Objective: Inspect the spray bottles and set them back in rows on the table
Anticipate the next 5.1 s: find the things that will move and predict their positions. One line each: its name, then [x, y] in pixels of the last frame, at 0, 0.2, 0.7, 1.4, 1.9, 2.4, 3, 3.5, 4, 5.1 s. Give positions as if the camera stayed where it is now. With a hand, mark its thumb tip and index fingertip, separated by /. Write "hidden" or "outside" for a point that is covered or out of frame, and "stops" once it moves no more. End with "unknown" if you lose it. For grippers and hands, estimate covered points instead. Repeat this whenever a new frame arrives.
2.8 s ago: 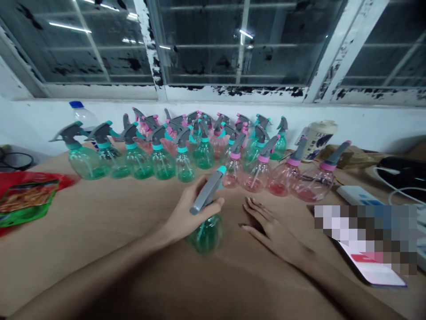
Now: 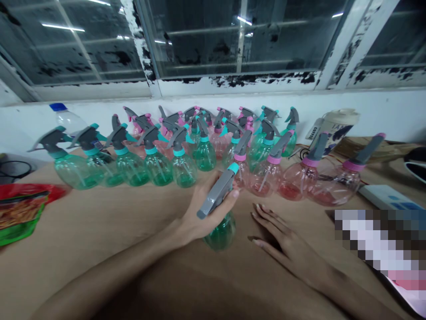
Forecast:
green spray bottle: [219, 212] [219, 212] [221, 208] [219, 210] [218, 211] [210, 196] [209, 196] [205, 175] [209, 165] [207, 162]
left hand: [235, 193]/[233, 190] [235, 191]/[230, 193] [234, 191]/[236, 178] [235, 191]/[235, 181] [234, 188]/[230, 189] [225, 178]/[221, 166] [220, 191]/[205, 170] [207, 170]/[199, 168] [209, 160]/[204, 153] [263, 166]/[249, 144]

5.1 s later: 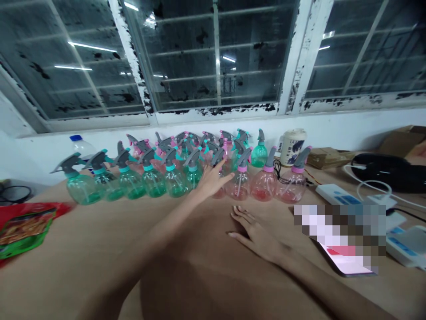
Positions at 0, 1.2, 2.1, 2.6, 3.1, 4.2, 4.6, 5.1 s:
pink spray bottle: [218, 172] [188, 226] [186, 238] hidden hidden [202, 212] stops
left hand: [233, 174]/[224, 159] [201, 230]/[193, 196] [183, 245]/[184, 200] unknown

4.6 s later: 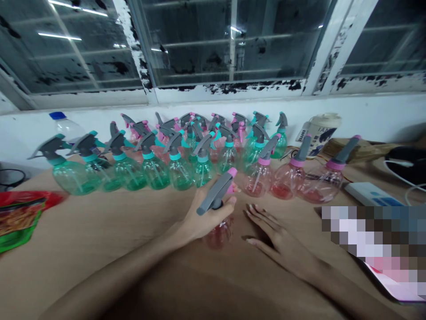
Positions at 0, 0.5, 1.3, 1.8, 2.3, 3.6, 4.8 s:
pink spray bottle: [218, 214] [219, 214] [218, 213] [218, 212] [217, 213] [220, 211] [231, 169]
left hand: [233, 199]/[232, 193] [228, 202]/[232, 200] [229, 199]/[232, 192] [228, 200]/[232, 197] [225, 200]/[232, 195] [237, 200]/[229, 169] [236, 167]/[224, 154]

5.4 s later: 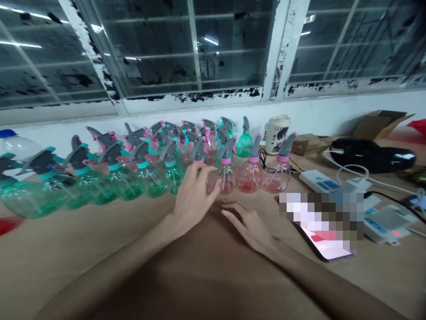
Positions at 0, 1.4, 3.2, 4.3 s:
pink spray bottle: [226, 170] [179, 225] [183, 221] [183, 221]
left hand: [219, 181]/[216, 170] [161, 257]/[175, 232] [191, 204]/[191, 204] [192, 203]/[190, 201]
right hand: [227, 213]/[222, 209] [234, 213]/[234, 202] [226, 225]/[227, 207] [225, 227]/[223, 202]

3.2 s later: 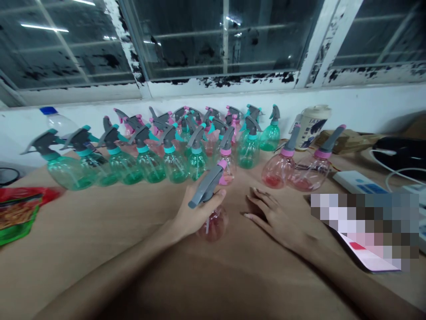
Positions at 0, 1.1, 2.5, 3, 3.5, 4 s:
left hand: [222, 191]/[221, 190] [223, 190]/[220, 187] [223, 190]/[222, 182] [226, 188]/[221, 188] [226, 188]/[225, 179] [228, 187]/[225, 184]
right hand: [248, 216]/[248, 198] [247, 218]/[246, 193] [249, 214]/[250, 187] [247, 219]/[247, 196] [251, 214]/[254, 185] [250, 220]/[244, 199]

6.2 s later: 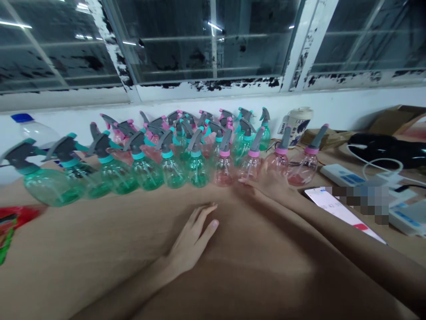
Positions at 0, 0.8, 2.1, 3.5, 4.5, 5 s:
pink spray bottle: [278, 161] [277, 162] [208, 254] [210, 238] stops
left hand: [214, 221]/[217, 208] [209, 215]/[213, 208] [227, 225]/[227, 200] [224, 211]/[228, 199] [226, 209]/[228, 198] [225, 208]/[226, 208]
right hand: [240, 177]/[258, 161] [277, 154]/[284, 149] [203, 271]/[208, 223] [253, 233]/[246, 208] [253, 241]/[243, 218] [253, 241]/[243, 219]

